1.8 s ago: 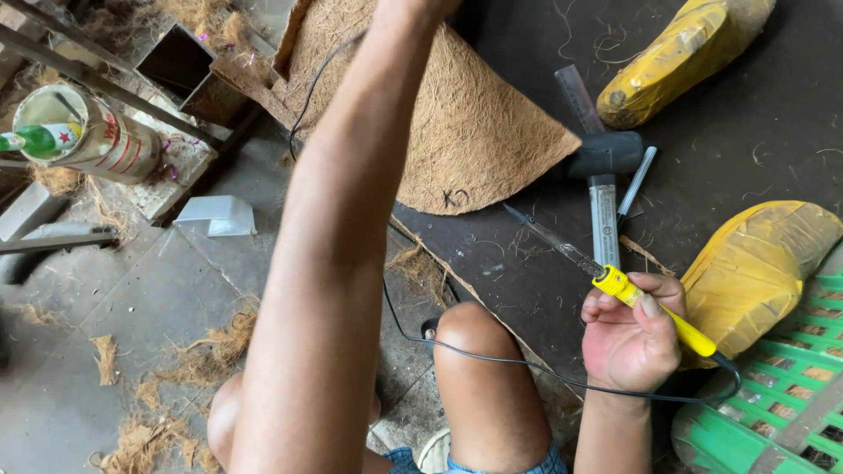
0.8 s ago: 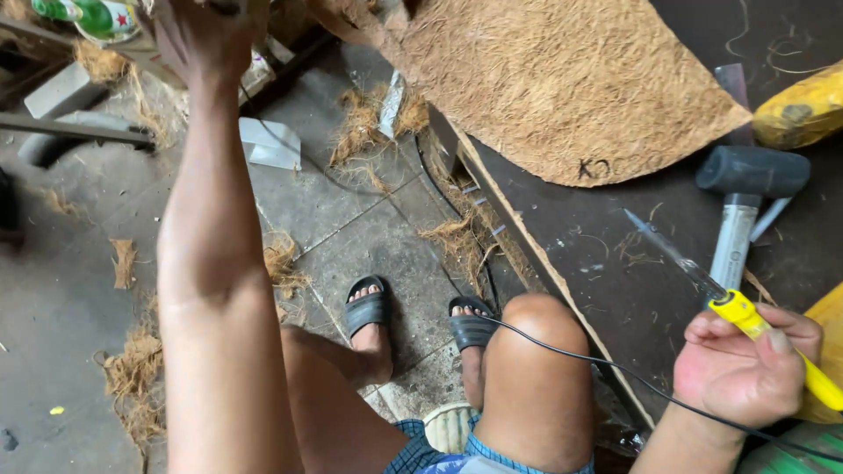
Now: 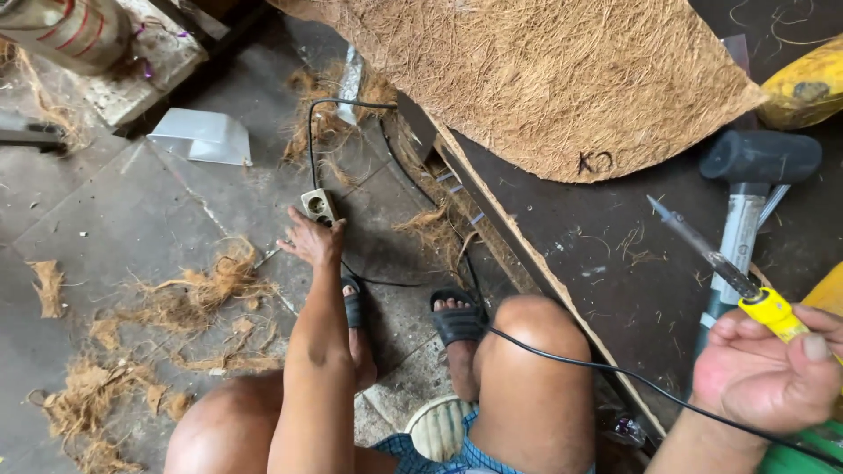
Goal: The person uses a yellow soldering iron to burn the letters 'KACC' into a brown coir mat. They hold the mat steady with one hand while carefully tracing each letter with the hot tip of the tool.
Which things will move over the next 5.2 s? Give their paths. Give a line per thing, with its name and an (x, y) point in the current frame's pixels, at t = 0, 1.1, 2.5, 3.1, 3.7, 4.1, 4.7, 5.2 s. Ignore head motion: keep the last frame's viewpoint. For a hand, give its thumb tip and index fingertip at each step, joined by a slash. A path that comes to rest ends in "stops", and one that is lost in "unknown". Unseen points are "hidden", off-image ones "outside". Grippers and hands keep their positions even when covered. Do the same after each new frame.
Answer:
yellow soldering iron: (769, 309) (818, 314) (794, 275) (756, 219) (739, 212) stops
brown coir mat: (553, 72) (503, 49) (471, 137) (461, 142) (452, 147) (453, 149) (452, 145) (474, 130)
white power strip: (319, 209) (331, 226) stops
left hand: (339, 218)/(288, 208) (428, 96)/(371, 75) (592, 155)/(577, 70) (585, 151)/(572, 77) (582, 150)/(563, 88) (581, 151)/(561, 93) (583, 150)/(564, 88) (585, 151)/(575, 70)
right hand: (806, 335)/(796, 319) outside (834, 294)/(824, 279) (788, 230)/(781, 221) (770, 224)/(772, 219) (772, 223)/(769, 218) (766, 219)/(766, 217) (763, 221)/(758, 215)

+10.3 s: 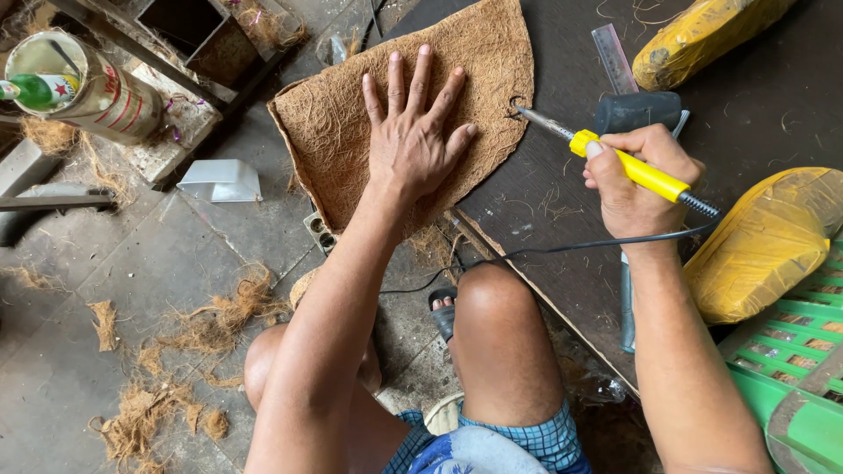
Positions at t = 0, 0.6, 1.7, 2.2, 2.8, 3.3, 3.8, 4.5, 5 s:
yellow soldering iron: (585, 144) (596, 133) (610, 120) (614, 99) (619, 95) (623, 94) (623, 89) (634, 121) (601, 147)
right hand: (599, 140)/(604, 142) (607, 128)/(615, 130) (619, 116)/(630, 113) (623, 89)/(632, 89) (631, 83)/(640, 82) (633, 80)/(642, 80) (634, 76)/(644, 74) (657, 115)/(658, 112) (608, 152)/(621, 144)

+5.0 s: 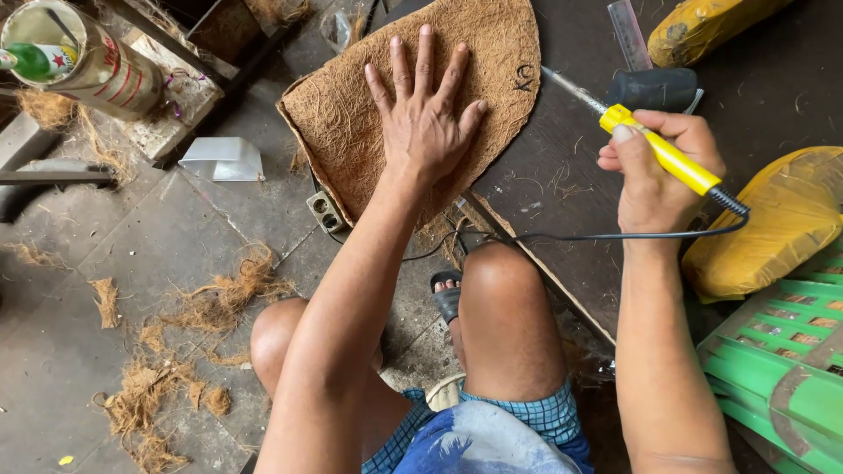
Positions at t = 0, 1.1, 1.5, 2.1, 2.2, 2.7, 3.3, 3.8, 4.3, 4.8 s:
yellow soldering iron: (618, 120) (603, 114) (600, 114) (601, 113) (601, 114) (601, 111) (601, 108) (599, 109) stops
right hand: (626, 124)/(637, 117) (611, 116)/(619, 110) (611, 116)/(618, 110) (611, 117)/(618, 109) (611, 117)/(617, 109) (610, 114)/(617, 107) (609, 108)/(615, 104) (603, 110)/(616, 108) (605, 107)/(619, 114) (600, 108)/(615, 119)

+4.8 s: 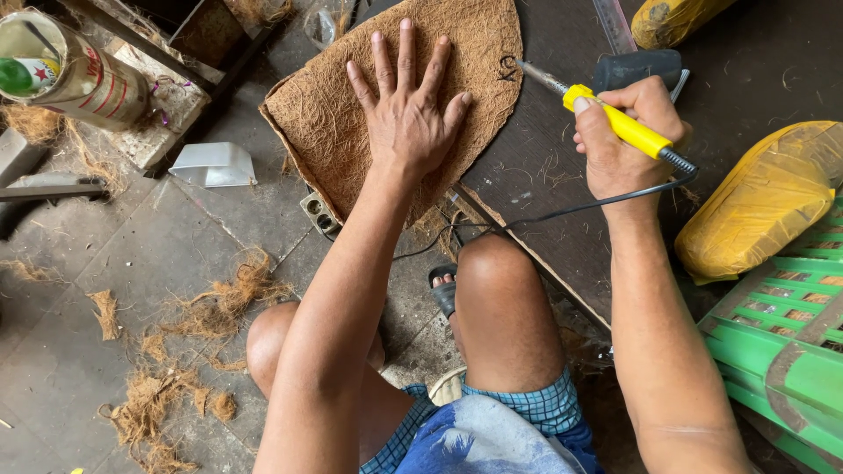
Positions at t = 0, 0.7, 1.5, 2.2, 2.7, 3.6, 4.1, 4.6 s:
yellow soldering iron: (580, 100) (574, 102) (568, 102) (566, 103) (562, 103) (560, 105) (622, 94) (617, 103)
brown coir mat: (395, 96) (396, 95) (394, 94) (394, 94) (394, 94) (394, 94) (393, 93) (366, 95)
left hand: (473, 94)/(445, 36) (471, 94)/(444, 37) (471, 95)/(445, 37) (471, 95)/(445, 38) (471, 95)/(444, 37) (471, 95)/(445, 37) (469, 99)/(445, 37) (432, 120)/(429, 68)
right hand: (584, 95)/(600, 105) (580, 94)/(592, 112) (577, 93)/(587, 113) (577, 91)/(584, 112) (574, 94)/(581, 117) (567, 94)/(577, 116) (634, 97)/(651, 92) (636, 104)/(641, 93)

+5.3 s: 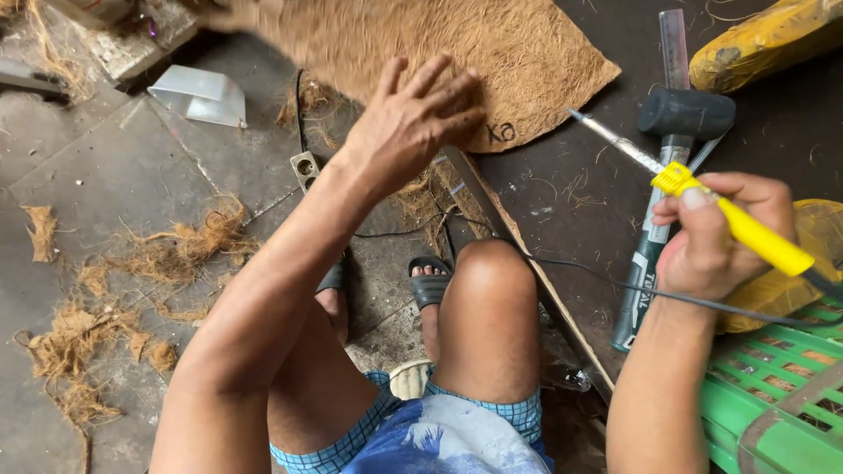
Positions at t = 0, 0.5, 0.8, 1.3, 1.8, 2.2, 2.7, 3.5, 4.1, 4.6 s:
yellow soldering iron: (676, 180) (573, 202) (570, 200) (558, 201) (552, 208) (555, 207) (556, 205) (589, 189) (584, 190) (570, 187)
brown coir mat: (441, 59) (474, 71) (478, 73) (477, 74) (477, 74) (477, 75) (472, 69) (463, 67) (468, 72) (468, 72)
left hand: (431, 133)/(489, 107) (445, 121)/(477, 102) (445, 119)/(478, 100) (446, 120)/(477, 102) (444, 120)/(477, 102) (445, 119)/(476, 101) (406, 107)/(385, 70) (415, 107)/(382, 83) (422, 107)/(388, 95) (423, 106)/(390, 95)
right hand: (695, 193)/(706, 183) (588, 210)/(608, 207) (585, 207)/(604, 204) (565, 212)/(589, 210) (556, 220)/(577, 221) (560, 219)/(580, 221) (560, 217)/(581, 221) (608, 192)/(625, 187) (598, 198)/(614, 194) (583, 197)/(603, 194)

